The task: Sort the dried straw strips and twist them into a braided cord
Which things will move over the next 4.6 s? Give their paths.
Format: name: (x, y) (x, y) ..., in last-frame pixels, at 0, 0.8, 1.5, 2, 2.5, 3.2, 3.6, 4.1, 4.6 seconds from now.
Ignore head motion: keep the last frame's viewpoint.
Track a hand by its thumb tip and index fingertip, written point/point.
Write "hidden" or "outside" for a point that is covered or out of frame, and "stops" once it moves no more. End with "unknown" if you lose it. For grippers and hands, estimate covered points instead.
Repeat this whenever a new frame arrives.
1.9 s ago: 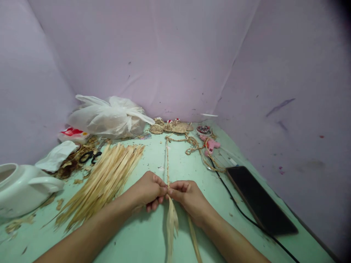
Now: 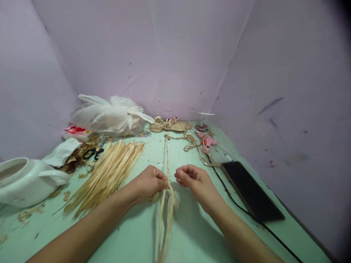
left hand: (170, 187)/(165, 190) (167, 190)/(167, 194) (166, 189)/(167, 193) (162, 188)/(159, 195) unknown
right hand: (174, 175)/(175, 178) (167, 181)/(171, 191) (167, 182)/(170, 188) (165, 184)/(168, 194) (165, 184)/(164, 188) (165, 183)/(166, 190) (170, 187)/(164, 194) (174, 195)/(173, 202) (172, 205)/(169, 206)

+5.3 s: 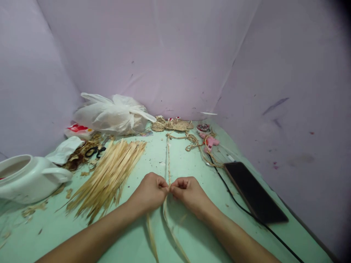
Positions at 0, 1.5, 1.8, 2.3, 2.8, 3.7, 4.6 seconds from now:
left hand: (168, 190)/(168, 198) (171, 193)/(168, 201) (166, 196)/(163, 199) (173, 196)/(166, 199) (176, 195)/(169, 202) (174, 208)/(170, 220) (165, 197)/(161, 202)
right hand: (171, 190)/(172, 194) (172, 192)/(171, 196) (178, 193)/(174, 198) (173, 215)/(168, 208) (170, 193)/(170, 191) (167, 189)/(168, 192) (176, 202)/(174, 206)

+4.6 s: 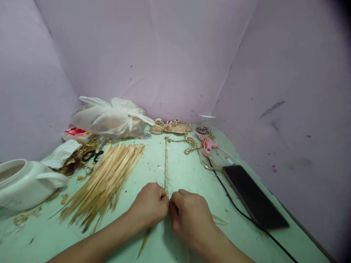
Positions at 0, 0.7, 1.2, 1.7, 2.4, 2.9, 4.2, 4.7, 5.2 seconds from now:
braided straw cord with loose ends: (167, 180) (167, 183) (167, 183) (165, 182) (167, 181) (167, 179) (175, 168) (176, 168) (164, 160)
right hand: (174, 207)/(172, 211) (173, 186)/(175, 192) (168, 201)/(169, 205) (164, 199)/(165, 203) (172, 206)/(172, 212) (169, 217)/(173, 225) (165, 138)/(168, 141) (166, 136)/(167, 138) (156, 132)/(157, 130)

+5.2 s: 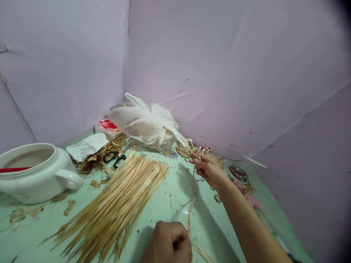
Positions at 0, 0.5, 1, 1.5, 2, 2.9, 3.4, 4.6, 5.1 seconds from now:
braided straw cord with loose ends: (192, 201) (201, 199) (210, 194) (209, 197) (220, 197) (199, 179) (203, 183) (190, 203) (193, 211)
right hand: (192, 159)/(192, 155) (208, 190)/(209, 179) (215, 193)/(211, 181) (213, 191)/(215, 181) (252, 179)/(254, 177) (199, 190)/(196, 191) (207, 189)/(202, 187) (191, 205)/(196, 202) (193, 203)/(190, 204)

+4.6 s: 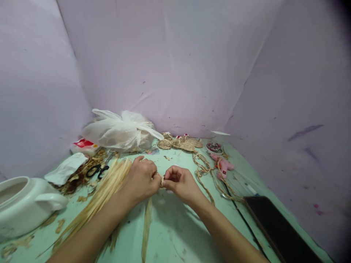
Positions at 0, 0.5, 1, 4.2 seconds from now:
braided straw cord with loose ends: (163, 183) (165, 188) (167, 187) (176, 161)
left hand: (155, 174)/(155, 181) (155, 174)/(155, 181) (159, 181)/(163, 186) (175, 159)/(173, 158)
right hand: (162, 184)/(167, 180) (162, 181)/(162, 184) (167, 188)/(169, 187) (177, 158)/(175, 153)

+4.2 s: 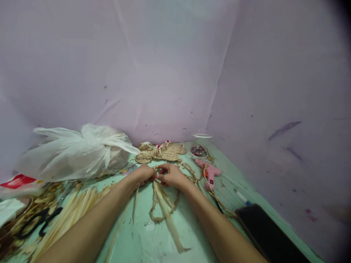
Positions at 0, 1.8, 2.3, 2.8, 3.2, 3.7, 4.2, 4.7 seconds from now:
braided straw cord with loose ends: (156, 180) (162, 171) (154, 178) (155, 177) stops
right hand: (156, 176)/(155, 169) (202, 163)/(199, 156) (152, 175)/(152, 174) (156, 179)/(154, 180) (168, 181)/(164, 180) (155, 176)/(155, 177) (158, 176)/(158, 178) (158, 178)/(156, 181)

